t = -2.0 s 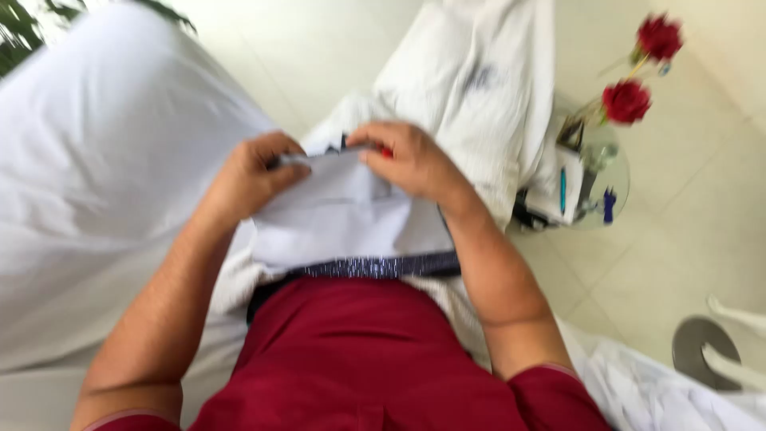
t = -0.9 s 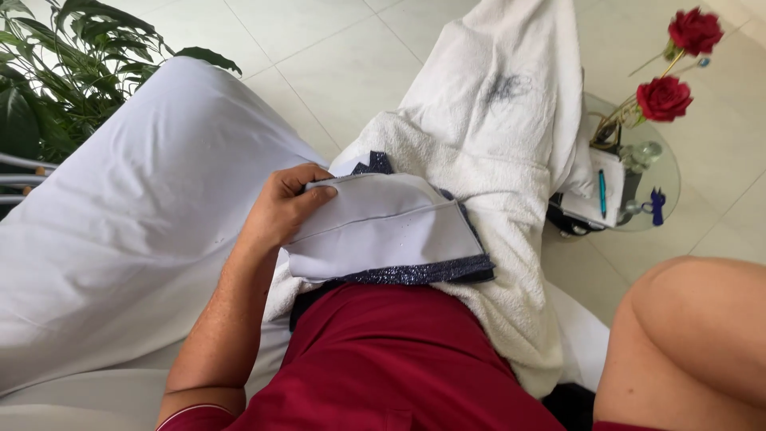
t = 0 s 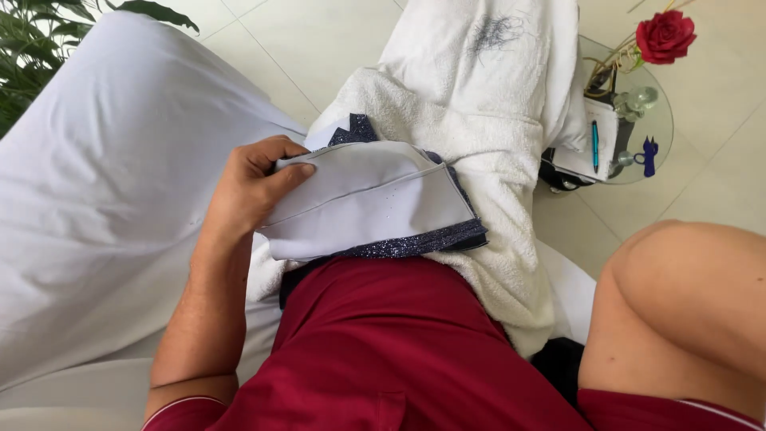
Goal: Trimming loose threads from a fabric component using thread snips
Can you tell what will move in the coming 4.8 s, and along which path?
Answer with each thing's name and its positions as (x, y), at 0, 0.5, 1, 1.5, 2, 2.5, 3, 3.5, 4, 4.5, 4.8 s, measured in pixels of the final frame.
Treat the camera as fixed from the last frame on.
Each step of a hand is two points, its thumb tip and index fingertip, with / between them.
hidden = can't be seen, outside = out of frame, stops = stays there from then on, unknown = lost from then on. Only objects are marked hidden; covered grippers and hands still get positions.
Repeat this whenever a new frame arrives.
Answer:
pale gray and glittery navy fabric piece: (365, 200) (344, 220) (330, 225) stops
red thread snips: hidden (408, 187) (362, 191) stops
left hand: (308, 177)/(309, 172) (320, 180)/(323, 181) (335, 186)/(337, 179) stops
right hand: (503, 175)/(523, 150) (390, 197)/(378, 169) (348, 199)/(351, 175) (347, 199)/(347, 176) (348, 200)/(346, 176) (344, 201)/(346, 177) (345, 196)/(347, 176) (342, 197)/(345, 177) stops

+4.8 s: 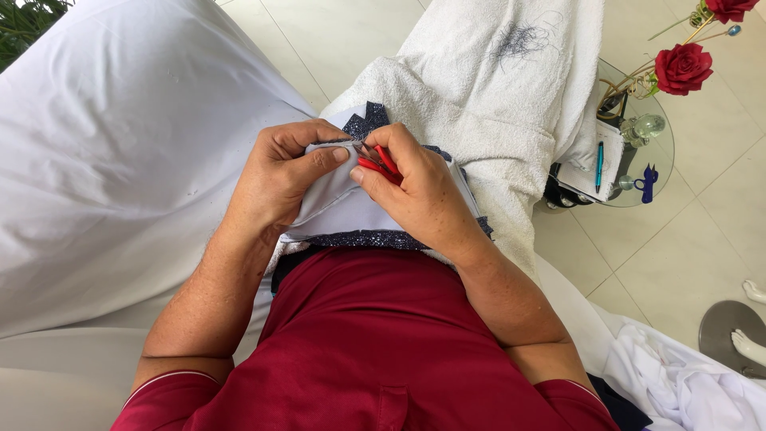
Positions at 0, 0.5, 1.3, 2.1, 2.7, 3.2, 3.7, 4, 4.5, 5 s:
pale gray and glittery navy fabric piece: (343, 196) (345, 196) (344, 197) (347, 196) (347, 196) (347, 196) (349, 195) (348, 195) (346, 197) (364, 195)
red thread snips: (379, 163) (379, 164) (378, 165) (379, 165) (379, 165) (379, 165) (382, 163) (379, 164) (377, 164) (404, 136)
left hand: (358, 153)/(359, 148) (358, 153)/(359, 148) (359, 155)/(360, 150) (343, 157)/(348, 145) stops
right hand: (361, 170)/(368, 150) (360, 172)/(365, 154) (359, 166)/(367, 150) (361, 169)/(367, 149) (359, 169)/(367, 150) (359, 171)/(366, 149) (362, 169)/(367, 150) (359, 168)/(364, 150) (356, 173)/(361, 153) (379, 141)/(385, 119)

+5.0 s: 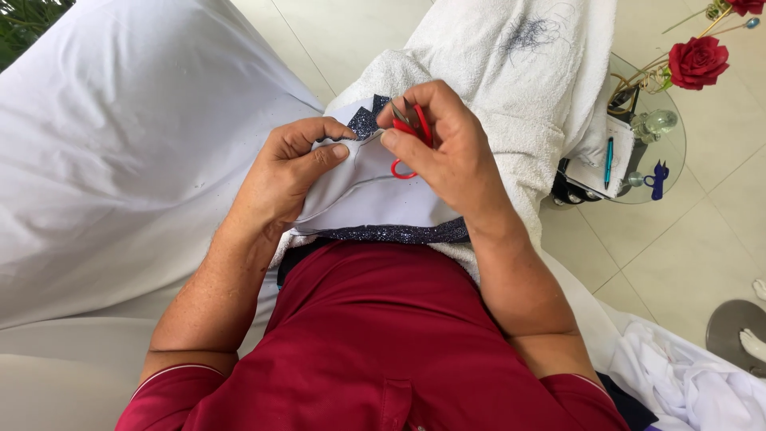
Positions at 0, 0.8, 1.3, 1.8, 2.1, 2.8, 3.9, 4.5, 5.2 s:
pale gray and glittery navy fabric piece: (369, 189) (351, 188) stops
red thread snips: (410, 129) (392, 157) (384, 161) stops
right hand: (385, 134)/(392, 112) (368, 168)/(379, 142) (367, 167)/(366, 145) stops

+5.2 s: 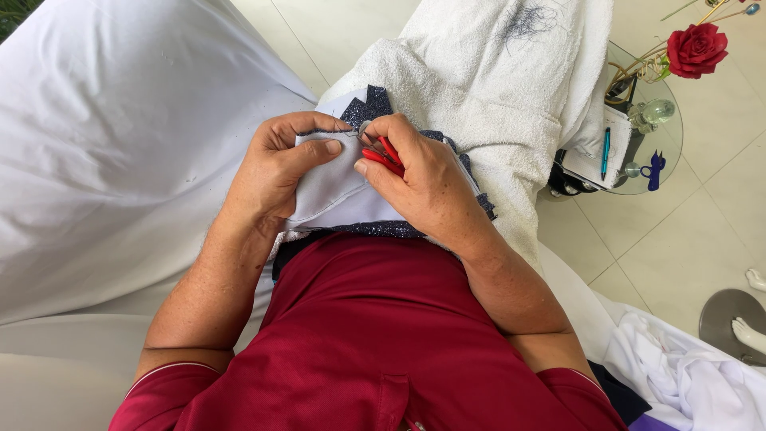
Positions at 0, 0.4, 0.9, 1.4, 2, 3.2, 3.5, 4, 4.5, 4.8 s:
pale gray and glittery navy fabric piece: (349, 184) (349, 185) (345, 186) (358, 191) (390, 187) (342, 197) stops
red thread snips: (383, 154) (381, 153) (368, 148) (385, 149) (552, 55) (372, 171) stops
left hand: (343, 150)/(348, 128) (344, 151)/(348, 130) (349, 153)/(349, 134) (350, 146)/(360, 137) (332, 149)/(342, 143) (336, 154)/(339, 142) (341, 157)/(345, 150) stops
right hand: (363, 160)/(366, 136) (363, 158)/(371, 129) (360, 148)/(350, 97) (359, 139)/(357, 129) (520, 33)/(534, 55) (354, 176)/(360, 154) stops

